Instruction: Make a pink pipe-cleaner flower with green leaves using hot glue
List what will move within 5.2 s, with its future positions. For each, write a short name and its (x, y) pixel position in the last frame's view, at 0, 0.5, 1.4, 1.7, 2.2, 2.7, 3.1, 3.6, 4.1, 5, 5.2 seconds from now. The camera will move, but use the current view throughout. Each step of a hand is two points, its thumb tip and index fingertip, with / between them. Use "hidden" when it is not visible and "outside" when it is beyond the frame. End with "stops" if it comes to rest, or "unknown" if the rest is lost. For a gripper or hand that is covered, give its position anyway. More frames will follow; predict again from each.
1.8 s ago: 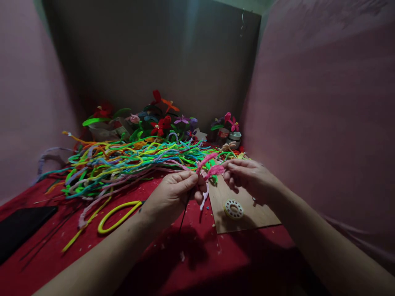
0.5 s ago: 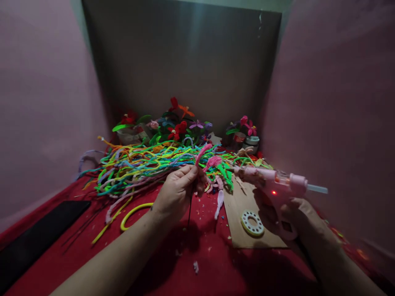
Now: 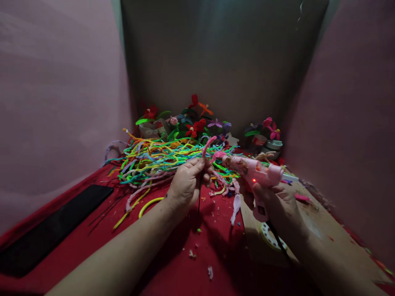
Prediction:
pink hot glue gun: (258, 174) (257, 179) (259, 181) (259, 181) (260, 182) (268, 188) (275, 193) (329, 230) (342, 238) stops
pink pipe-cleaner flower on wire stem: (204, 154) (207, 156) (208, 157) (208, 157) (209, 157) (208, 157) (206, 154) (211, 158) (223, 163) (228, 169) (234, 175)
pink pipe-cleaner petal: (218, 155) (221, 159) (222, 161) (223, 161) (223, 161) (223, 161) (221, 158) (227, 162) (247, 170) (285, 179) (263, 185)
left hand: (206, 161)/(209, 166) (209, 162)/(213, 168) (211, 164)/(214, 169) (211, 163)/(214, 170) (210, 163)/(214, 170) (210, 163)/(214, 169) (209, 162)/(211, 167) (214, 165)/(216, 169) (224, 173)/(227, 182) (233, 179)/(240, 188) (239, 185)/(243, 195)

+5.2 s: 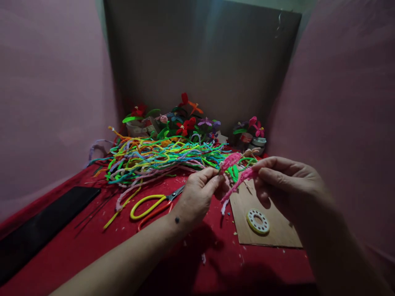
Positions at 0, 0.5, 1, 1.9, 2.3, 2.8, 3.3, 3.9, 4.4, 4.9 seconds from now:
pink pipe-cleaner flower on wire stem: (223, 169) (223, 172) (226, 178) (226, 180) (226, 176) (231, 178) (234, 180) (234, 179) (239, 190) (241, 191)
pink pipe-cleaner petal: (246, 174) (242, 179) (239, 179) (233, 180) (247, 177) (247, 178) (251, 176) stops
left hand: (227, 177)/(231, 185) (226, 178)/(225, 188) (230, 182)/(226, 193) (228, 186)/(232, 197) (231, 182)/(231, 192) (233, 183)/(237, 194) (232, 185)/(237, 195) (234, 187)/(235, 197) (239, 202)/(238, 208) (240, 201)/(236, 204)
right hand: (260, 172)/(257, 172) (254, 176)/(251, 176) (248, 176)/(245, 176) (239, 176)/(235, 175) (263, 189)/(259, 178) (249, 177)/(248, 175) (245, 177)/(246, 176) (244, 179)/(246, 175) (250, 189)/(248, 173) (256, 195)/(251, 167)

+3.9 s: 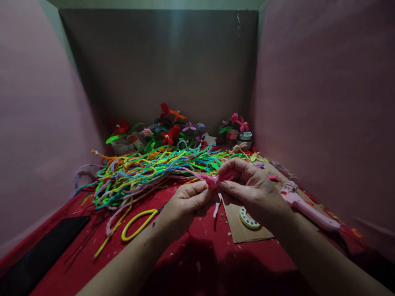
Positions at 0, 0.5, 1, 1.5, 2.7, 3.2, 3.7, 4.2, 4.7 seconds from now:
pink hot glue gun: (296, 202) (296, 202) (296, 202) (296, 202) (296, 202) (296, 202) (296, 202) (296, 202) (301, 192)
pink pipe-cleaner flower on wire stem: (211, 183) (216, 194) (216, 195) (226, 210) (195, 168) (206, 174) (208, 179) (203, 176) (202, 172)
pink pipe-cleaner petal: (226, 176) (228, 179) (227, 178) (224, 193) (197, 156) (210, 164) (216, 167) (210, 164) (207, 162)
pink pipe-cleaner petal: hidden hidden hidden hidden (252, 159) (234, 172) (229, 181) (225, 170) (219, 167)
left hand: (213, 191)/(216, 200) (219, 205)/(220, 212) (218, 204)/(217, 208) (223, 212)/(223, 217) (199, 175)/(203, 181) (211, 181)/(218, 179) (211, 190)/(215, 200) (209, 187)/(211, 194) (204, 180)/(206, 184)
right hand: (219, 182)/(221, 177) (224, 191)/(220, 175) (228, 197)/(221, 170) (225, 180)/(222, 181) (257, 160)/(252, 162) (239, 172)/(232, 167) (232, 182)/(228, 175) (273, 188)/(267, 180) (303, 202)/(295, 193)

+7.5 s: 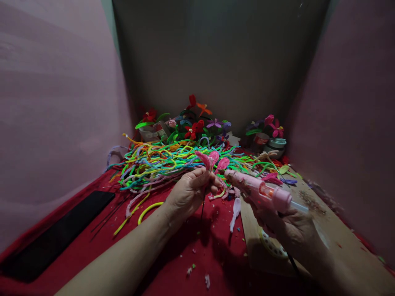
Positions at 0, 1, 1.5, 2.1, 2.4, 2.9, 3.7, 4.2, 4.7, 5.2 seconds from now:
pink hot glue gun: (260, 192) (259, 195) (295, 214) (361, 242) stops
pink pipe-cleaner flower on wire stem: (209, 166) (209, 166) (210, 166) (219, 173) (228, 185) (222, 175) (232, 187) (238, 197) (239, 206) (233, 198)
pink pipe-cleaner petal: (214, 157) (213, 157) (215, 156) (227, 162) (238, 173) (227, 162) (232, 170) (235, 179) (232, 185) (229, 178)
pink pipe-cleaner petal: (223, 164) (223, 164) (225, 163) (240, 172) (252, 184) (275, 177) (254, 183) (258, 190) (263, 202) (260, 201)
left hand: (211, 173)/(215, 180) (212, 172)/(215, 180) (213, 173)/(214, 178) (221, 184)/(222, 188) (229, 196)/(232, 203) (227, 184)/(233, 192) (234, 196)/(235, 203) (238, 211)/(237, 213) (246, 225)/(247, 218) (235, 217)/(232, 210)
right hand: (257, 207)/(244, 188) (253, 213)/(242, 186) (289, 227)/(279, 212) (311, 216)/(300, 211) (244, 201)/(235, 203) (251, 195)/(255, 200) (240, 195)/(237, 195) (239, 204)/(238, 205) (244, 211)/(246, 219) (239, 210)/(233, 206)

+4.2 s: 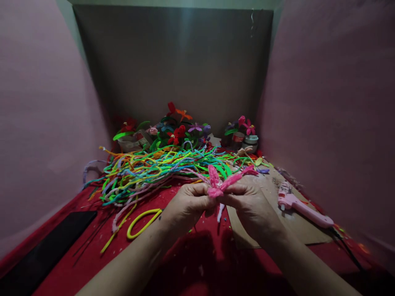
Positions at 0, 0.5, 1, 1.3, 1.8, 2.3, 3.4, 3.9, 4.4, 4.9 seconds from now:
pink hot glue gun: (292, 201) (292, 201) (292, 201) (292, 201) (292, 201) (292, 201) (295, 197) (279, 199) (250, 201) (253, 200)
pink pipe-cleaner flower on wire stem: (217, 189) (217, 195) (213, 190) (196, 172) (198, 172) (203, 175) (202, 176) (200, 173) (201, 174) (203, 174)
pink pipe-cleaner petal: (213, 174) (210, 179) (208, 174) (187, 156) (190, 160) (196, 163) (196, 163) (193, 160) (194, 161) (196, 162)
pink pipe-cleaner petal: (231, 180) (234, 189) (233, 188) (213, 162) (210, 162) (214, 163) (214, 165) (212, 164) (214, 166) (216, 167)
pink pipe-cleaner petal: (250, 170) (250, 170) (250, 170) (249, 171) (247, 171) (238, 173) (220, 175) (215, 172) stops
left hand: (218, 200)/(218, 203) (222, 208)/(225, 204) (215, 205)/(213, 201) (201, 180)/(199, 190) (200, 178)/(202, 182) (209, 182)/(211, 182) (206, 181)/(206, 184) (204, 178)/(201, 185) (205, 179)/(202, 185) (207, 179)/(205, 185)
right hand: (217, 194)/(216, 195) (221, 199)/(223, 205) (217, 199)/(213, 197) (239, 178)/(235, 179) (256, 169)/(254, 171) (247, 177)/(244, 174) (296, 205)/(295, 196) unknown

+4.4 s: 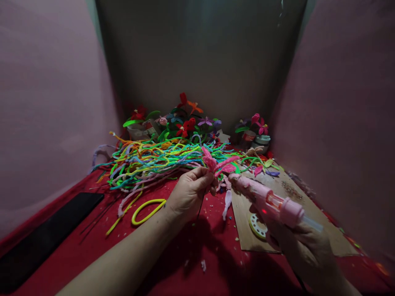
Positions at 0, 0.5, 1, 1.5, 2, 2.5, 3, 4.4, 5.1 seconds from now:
pink hot glue gun: (269, 202) (271, 202) (272, 202) (273, 203) (286, 212) (301, 203) (320, 209) stops
pink pipe-cleaner flower on wire stem: (214, 168) (215, 169) (215, 170) (216, 170) (214, 169) (213, 168) (225, 180) (232, 193) (229, 188)
pink pipe-cleaner petal: (207, 154) (208, 155) (209, 155) (209, 155) (208, 155) (208, 154) (220, 164) (229, 174) (226, 170)
pink pipe-cleaner petal: (228, 161) (230, 162) (231, 163) (231, 162) (229, 162) (228, 159) (243, 172) (251, 187) (248, 185)
pink pipe-cleaner petal: (228, 169) (229, 170) (229, 170) (230, 171) (229, 169) (231, 169) (247, 180) (258, 213) (255, 206)
left hand: (217, 174)/(213, 180) (219, 174)/(216, 180) (218, 174)/(216, 180) (218, 174)/(216, 181) (217, 174)/(214, 181) (217, 175)/(214, 179) (229, 188)/(231, 191) (229, 206)/(228, 199) (231, 201)/(228, 202)
right hand: (263, 216)/(254, 188) (262, 216)/(254, 188) (263, 215)/(255, 185) (265, 217)/(254, 188) (294, 231)/(282, 210) (309, 210)/(306, 208) (234, 190)/(229, 196) (236, 203)/(234, 196) (234, 198)/(234, 194)

